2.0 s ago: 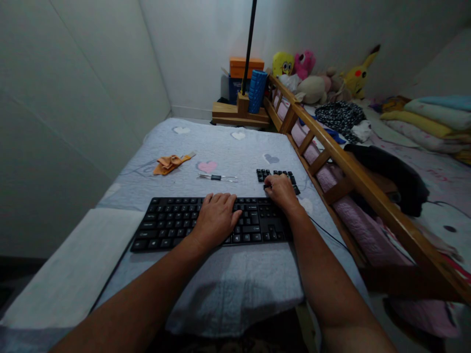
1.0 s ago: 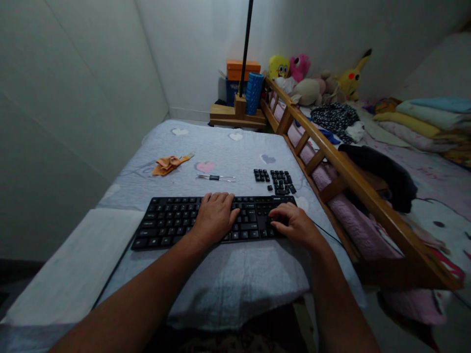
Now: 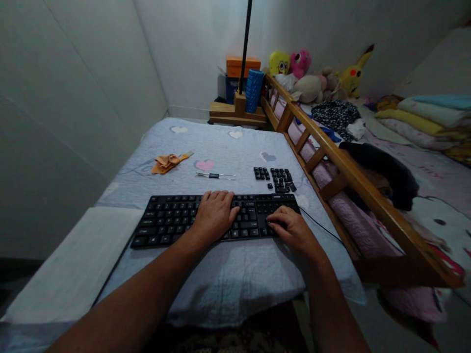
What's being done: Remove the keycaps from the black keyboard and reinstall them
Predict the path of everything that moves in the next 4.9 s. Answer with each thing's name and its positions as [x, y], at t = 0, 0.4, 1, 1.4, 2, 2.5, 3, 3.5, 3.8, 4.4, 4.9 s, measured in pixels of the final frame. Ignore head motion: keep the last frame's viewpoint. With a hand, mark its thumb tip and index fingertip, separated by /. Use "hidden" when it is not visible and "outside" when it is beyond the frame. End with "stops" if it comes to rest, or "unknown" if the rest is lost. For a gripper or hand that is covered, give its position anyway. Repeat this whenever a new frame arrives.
right hand: [272, 223]/[265, 222] [272, 223]/[266, 223] [272, 222]/[269, 225] [271, 221]/[269, 224] [270, 220]/[270, 225] [270, 220]/[268, 225] [270, 220]/[268, 225] [272, 221]/[270, 223] [278, 210]/[274, 211] [272, 187]/[268, 182] [271, 188]/[268, 185]

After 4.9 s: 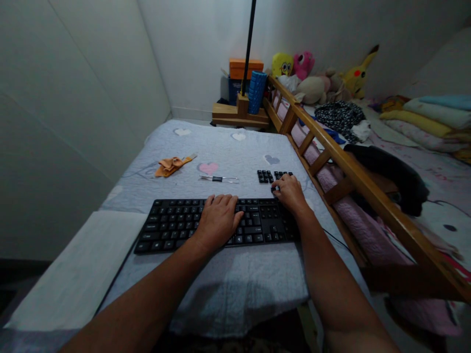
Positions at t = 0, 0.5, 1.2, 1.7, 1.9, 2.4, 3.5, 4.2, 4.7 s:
black keycap: [274, 189] [275, 193] [285, 232] [282, 235] stops
right hand: [275, 191]/[272, 188] [277, 194]/[274, 190] [287, 235]/[282, 231] [285, 237]/[280, 234] [285, 238]/[279, 235] [285, 233]/[279, 237] stops

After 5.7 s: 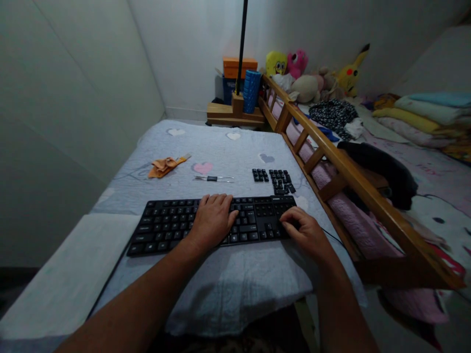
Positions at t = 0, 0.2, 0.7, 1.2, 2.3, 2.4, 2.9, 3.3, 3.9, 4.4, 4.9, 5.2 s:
black keycap: [256, 179] [256, 179] [256, 179] [256, 179] [256, 181] [256, 182] [266, 175] [262, 191] [258, 211] stops
right hand: [285, 223]/[282, 224] [281, 197]/[278, 198] [262, 180]/[257, 175] [260, 181]/[255, 178] [259, 182]/[255, 180] [259, 182]/[255, 180] [268, 176]/[264, 174] [266, 192]/[261, 190] [262, 211]/[257, 212] [262, 211]/[258, 215] [260, 210]/[257, 215] [259, 208]/[257, 215]

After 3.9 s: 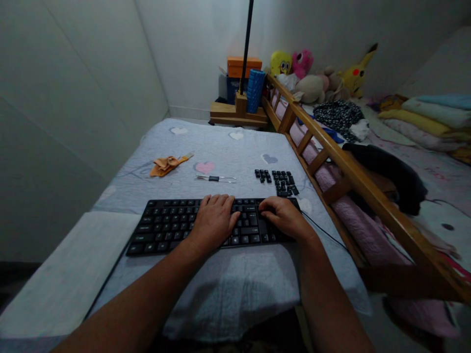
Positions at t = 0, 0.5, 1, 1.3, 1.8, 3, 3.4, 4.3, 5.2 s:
black keycap: [263, 180] [263, 180] [263, 180] [263, 180] [263, 180] [263, 180] [263, 180] [261, 181] [268, 206]
right hand: [264, 213]/[259, 213] [264, 213]/[260, 217] [262, 212]/[259, 217] [261, 210]/[259, 217] [263, 211]/[261, 214] [267, 210]/[266, 211] [274, 183]/[271, 183] [262, 180]/[260, 179] [272, 209]/[267, 207]

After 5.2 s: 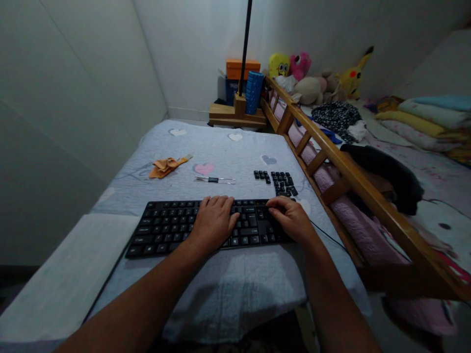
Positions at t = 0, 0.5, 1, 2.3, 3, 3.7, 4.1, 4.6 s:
right hand: [271, 209]/[266, 208] [270, 213]/[266, 216] [269, 212]/[265, 216] [267, 212]/[265, 216] [268, 213]/[267, 214] [270, 212]/[269, 213] [276, 189]/[274, 190] [266, 181]/[268, 178]

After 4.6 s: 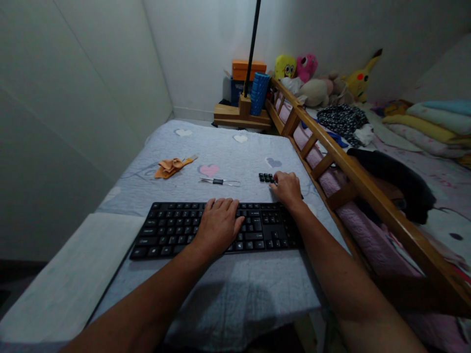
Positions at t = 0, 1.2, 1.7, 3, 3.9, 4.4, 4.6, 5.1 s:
black keycap: [273, 183] [278, 214] [278, 218] stops
right hand: [271, 184]/[273, 181] [279, 217]/[276, 214] [279, 219]/[277, 218] [281, 218]/[277, 220] stops

